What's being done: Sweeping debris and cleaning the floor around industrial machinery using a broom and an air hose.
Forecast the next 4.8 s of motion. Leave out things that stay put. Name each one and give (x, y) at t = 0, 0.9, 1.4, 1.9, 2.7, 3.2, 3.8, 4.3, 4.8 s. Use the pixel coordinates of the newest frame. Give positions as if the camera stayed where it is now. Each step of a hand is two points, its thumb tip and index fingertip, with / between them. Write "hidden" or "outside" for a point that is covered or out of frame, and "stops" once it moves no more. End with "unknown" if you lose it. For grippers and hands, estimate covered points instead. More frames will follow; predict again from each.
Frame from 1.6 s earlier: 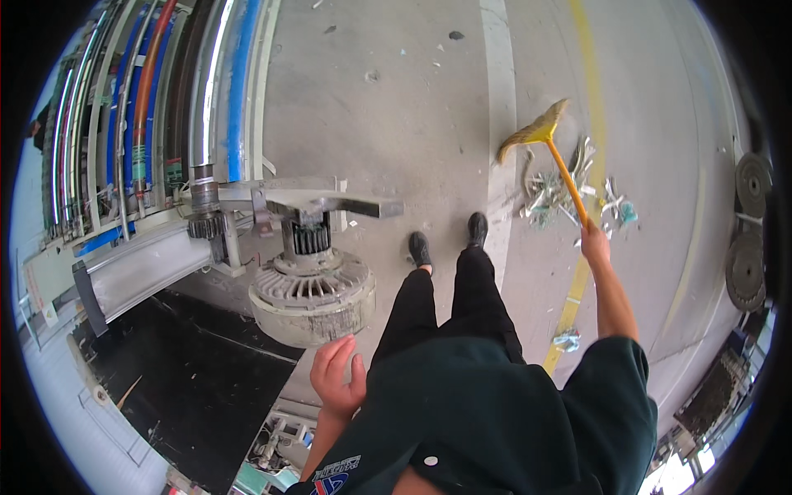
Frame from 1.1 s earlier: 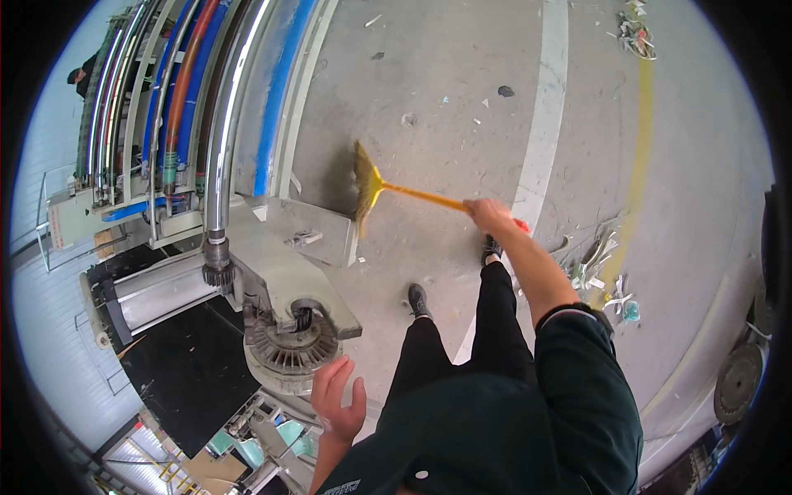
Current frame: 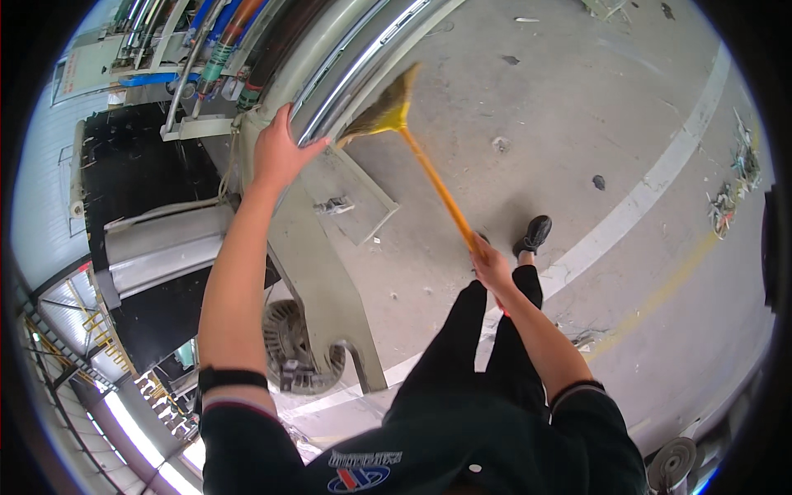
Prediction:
yellow-handled straw broom: (413, 145) (428, 138) (572, 108) (466, 74) (563, 11) (611, 58) (647, 145) (517, 149) (664, 221)
left hand: (325, 140)/(291, 103) (324, 145)/(291, 112) (369, 86)/(334, 40) (357, 100)/(323, 58) (348, 107)/(302, 70) (352, 98)/(318, 58) (354, 97)/(321, 60) (369, 80)/(331, 49) (368, 78)/(327, 47)
right hand: (474, 256)/(474, 236) (509, 170)/(500, 164) (639, 232)/(640, 217) (535, 104)/(531, 99) (603, 74)/(604, 73) (646, 167)/(645, 164) (672, 245)/(673, 241) (596, 271)/(595, 254) (665, 310)/(666, 307)

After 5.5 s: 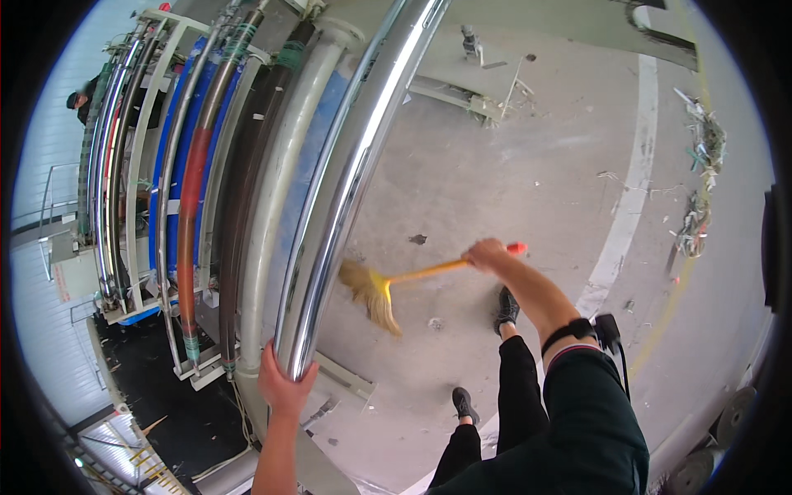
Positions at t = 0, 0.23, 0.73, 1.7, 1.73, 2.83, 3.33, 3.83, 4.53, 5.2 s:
yellow-handled straw broom: (401, 278) (406, 174) (475, 167) (556, 251) (553, 253) (555, 287) (627, 436) outside (562, 481) outside
left hand: (313, 367)/(270, 342) (313, 370)/(270, 344) (314, 370)/(273, 343) (309, 369)/(266, 348) (309, 368)/(266, 346) (310, 364)/(267, 344) (314, 367)/(272, 341) (403, 418)/(392, 390) (466, 491)/(455, 475) (514, 450)/(505, 439)
right hand: (472, 266)/(469, 264) (483, 191)/(479, 187) (507, 273)/(511, 266) (589, 370)/(592, 358) (589, 372)/(592, 359) (595, 381)/(595, 370) (546, 487)/(548, 486) outside (563, 471)/(561, 469) outside

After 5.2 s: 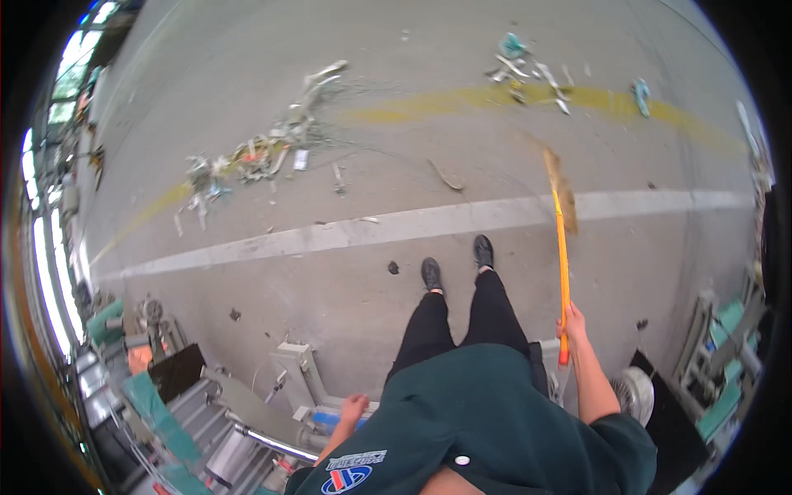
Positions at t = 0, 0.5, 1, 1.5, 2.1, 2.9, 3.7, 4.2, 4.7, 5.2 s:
yellow-handled straw broom: (561, 229) (436, 190) (584, 108) (700, 134) (535, 50) (648, 119) (577, 81) (501, 82) (255, 122) (316, 132)
left hand: (368, 397)/(368, 401) (329, 409)/(328, 409) (367, 302)/(365, 307) (525, 220)/(519, 229) (539, 260)/(531, 272) (539, 282)/(530, 293) (497, 340)/(494, 340) (474, 369)/(475, 367) (426, 373)/(427, 372) (329, 375)/(333, 373)
right hand: (565, 297)/(557, 297) (419, 232)/(414, 235) (599, 220)/(599, 210) (695, 146)/(693, 146) (556, 90)/(548, 93) (635, 137)/(630, 139) (615, 135)/(611, 136) (487, 98)/(483, 104) (271, 130)/(268, 135) (365, 163)/(368, 170)

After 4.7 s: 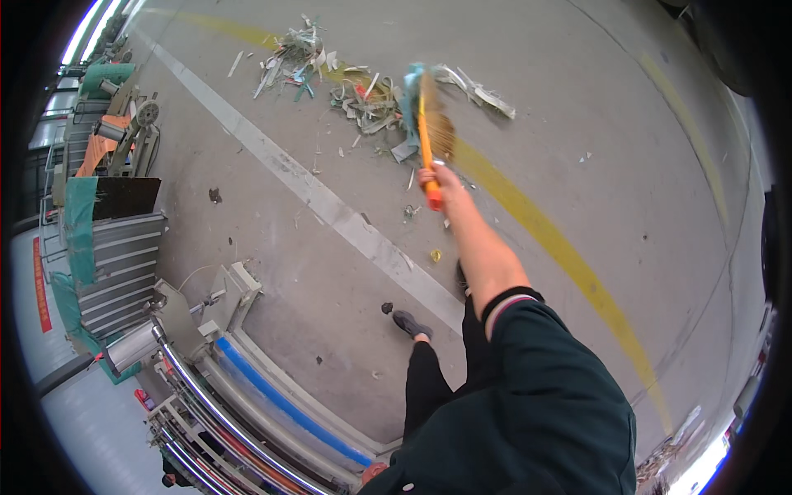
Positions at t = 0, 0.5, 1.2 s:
yellow-handled straw broom: (424, 132) (476, 252) (310, 155)
left hand: (381, 461)/(380, 459) (294, 402)/(297, 401) (270, 413)/(274, 413)
right hand: (430, 161)/(424, 168) (485, 338)/(479, 339) (290, 178)/(285, 181)

